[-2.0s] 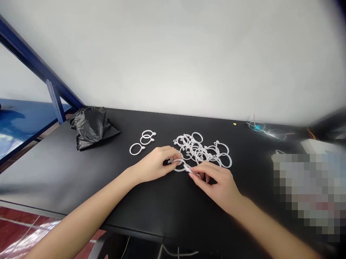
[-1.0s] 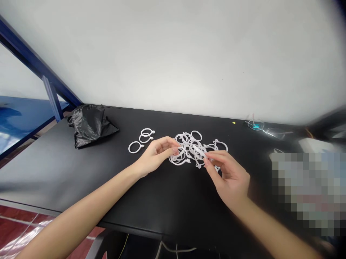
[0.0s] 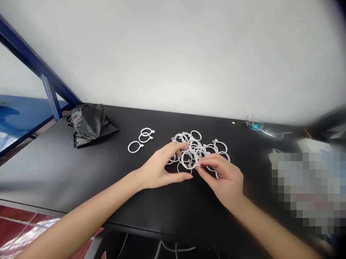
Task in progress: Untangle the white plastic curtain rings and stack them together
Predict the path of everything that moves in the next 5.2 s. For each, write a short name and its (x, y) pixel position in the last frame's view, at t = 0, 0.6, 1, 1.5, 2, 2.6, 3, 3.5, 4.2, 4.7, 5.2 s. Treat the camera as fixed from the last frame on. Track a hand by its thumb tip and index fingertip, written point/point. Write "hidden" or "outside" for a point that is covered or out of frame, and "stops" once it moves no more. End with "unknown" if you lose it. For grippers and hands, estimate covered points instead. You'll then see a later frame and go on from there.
white plastic curtain ring: (189, 160) (184, 158) (144, 123) (143, 125) (141, 128) stops
white plastic curtain ring: (173, 155) (173, 155) (173, 155) (173, 155) (173, 155) (184, 153) (185, 160) (184, 166) (143, 131) stops
white plastic curtain ring: (166, 156) (166, 156) (166, 156) (166, 156) (166, 156) (166, 156) (166, 156) (166, 156) (166, 156) (166, 156) (177, 152)
left hand: (189, 175)/(191, 145) (188, 168)/(188, 154) (149, 125)/(147, 119) (144, 129)/(146, 125) (179, 163)/(183, 153) (181, 145)/(192, 148) (182, 149)/(194, 154) (194, 175)/(190, 162) (149, 131)/(145, 120) (174, 168)/(176, 147) (176, 146)/(186, 137)
right hand: (199, 166)/(199, 167) (197, 166)/(193, 165) (201, 164)/(196, 160) (202, 164)/(195, 165) (202, 166)/(195, 166) (198, 165)/(196, 157) (198, 167)/(194, 166) (197, 172)/(193, 172) (199, 168)/(195, 163) stops

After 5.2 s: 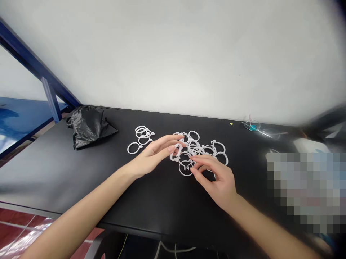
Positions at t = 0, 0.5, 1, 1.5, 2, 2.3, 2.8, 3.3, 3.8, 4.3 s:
white plastic curtain ring: (176, 153) (188, 160) (183, 164) (181, 163) (149, 138) (149, 140) (149, 143) (149, 143) (149, 143) hidden
white plastic curtain ring: (185, 159) (185, 159) (185, 159) (185, 159) (185, 159) (185, 159) (182, 162) (175, 166) (173, 163) (171, 154)
left hand: (175, 147)/(185, 138) (184, 156)/(187, 154) (189, 171)/(192, 159) (186, 168)/(187, 159) (156, 143)/(152, 137) (155, 140)/(150, 134) (177, 166)/(179, 167) (174, 172)/(171, 172) (176, 157)/(176, 166) (176, 163)/(169, 152)
right hand: (195, 167)/(191, 162) (198, 167)/(196, 161) (194, 169)/(190, 166) (194, 169)/(192, 157) (189, 172)/(188, 164) (187, 175)/(183, 171) (188, 175)/(182, 179) (190, 176)/(184, 178) (199, 168)/(194, 175) (195, 171)/(188, 179)

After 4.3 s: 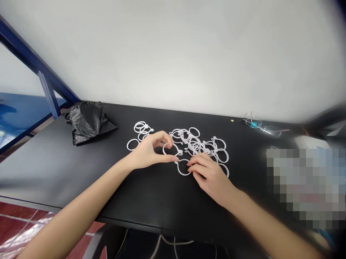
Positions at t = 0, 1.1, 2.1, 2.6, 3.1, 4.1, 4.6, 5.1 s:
white plastic curtain ring: (171, 150) (163, 140) (144, 141) (144, 141) (144, 141) hidden hidden hidden
white plastic curtain ring: (184, 168) (184, 167) (195, 176) (194, 171) (184, 161) (140, 137) hidden hidden
left hand: (177, 159)/(170, 148) (170, 146)/(168, 137) (168, 151)/(176, 151) (202, 183)/(208, 170) (192, 171)/(194, 155) (148, 141)/(148, 132) (161, 139)/(165, 130) (179, 149)/(179, 148)
right hand: (195, 167)/(188, 175) (188, 170)/(186, 160) (186, 173)/(182, 174) (198, 171)/(198, 174) (198, 166)/(196, 165) (206, 164)/(203, 163) (207, 164)/(204, 163) (207, 167)/(203, 167)

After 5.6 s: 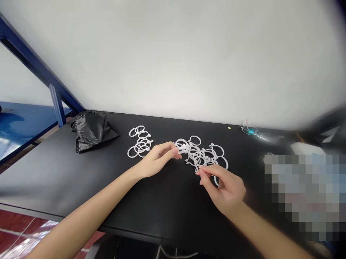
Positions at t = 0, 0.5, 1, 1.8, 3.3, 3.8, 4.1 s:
white plastic curtain ring: (182, 148) (189, 161) (185, 164) (151, 143) (149, 145) stops
white plastic curtain ring: hidden hidden (181, 145) (181, 145) (180, 151) (178, 152) (181, 155)
white plastic curtain ring: hidden hidden (178, 148) (178, 148) (183, 154) (180, 166) (166, 178)
left hand: (178, 148)/(177, 158) (186, 166)/(182, 167) (189, 171)/(191, 156) (157, 145)/(153, 140) (181, 157)/(179, 160) (175, 142)/(175, 152) (178, 146)/(177, 155)
right hand: (202, 171)/(199, 170) (196, 166)/(193, 159) (196, 169)/(193, 166) (198, 170)/(191, 169) (197, 172)/(191, 171) (196, 170)/(192, 169) (192, 169)/(190, 163)

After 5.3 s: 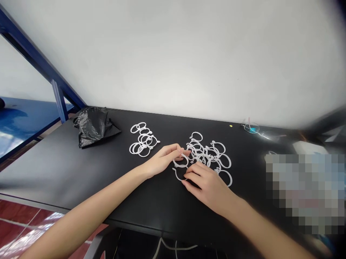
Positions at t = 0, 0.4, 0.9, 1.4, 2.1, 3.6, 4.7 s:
white plastic curtain ring: (181, 161) (183, 160) (190, 172) (192, 172) (155, 139) hidden hidden
white plastic curtain ring: (182, 173) (184, 172) (184, 172) (184, 172) (184, 172) (188, 166) (147, 135)
left hand: (185, 147)/(183, 159) (188, 151)/(182, 160) (193, 168)/(193, 167) (199, 188)/(204, 172) (161, 142)/(160, 133) (187, 162)/(184, 163) (153, 133)/(151, 139)
right hand: (186, 178)/(185, 183) (192, 169)/(189, 163) (196, 168)/(190, 165) (199, 169)/(196, 174) (203, 167)/(198, 155) (189, 173)/(186, 162) (195, 168)/(194, 152)

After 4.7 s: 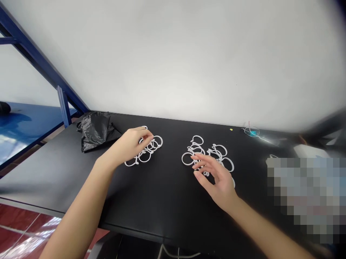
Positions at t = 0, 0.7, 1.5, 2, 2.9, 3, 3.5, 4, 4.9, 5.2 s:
white plastic curtain ring: (188, 159) (188, 159) (182, 168) (183, 170) (147, 140) (146, 140) hidden hidden hidden hidden
white plastic curtain ring: hidden hidden hidden hidden (195, 162) (195, 162) (195, 162) (198, 164) (194, 167) (187, 173)
left hand: (154, 137)/(153, 144) (158, 139)/(162, 139) (189, 160)/(187, 166) (193, 177)/(188, 168) (160, 145)/(151, 139) (155, 142)/(147, 138) (159, 137)/(155, 136) (181, 163)/(180, 164) (190, 175)/(197, 166) (195, 189)/(182, 179)
right hand: (196, 172)/(195, 156) (200, 170)/(195, 164) (192, 174)/(190, 167) (194, 173)/(191, 174) (197, 173)/(192, 166) (197, 173)/(192, 170) (201, 163)/(198, 161) (197, 165)/(193, 167) (198, 179)/(189, 178) (196, 176)/(194, 171)

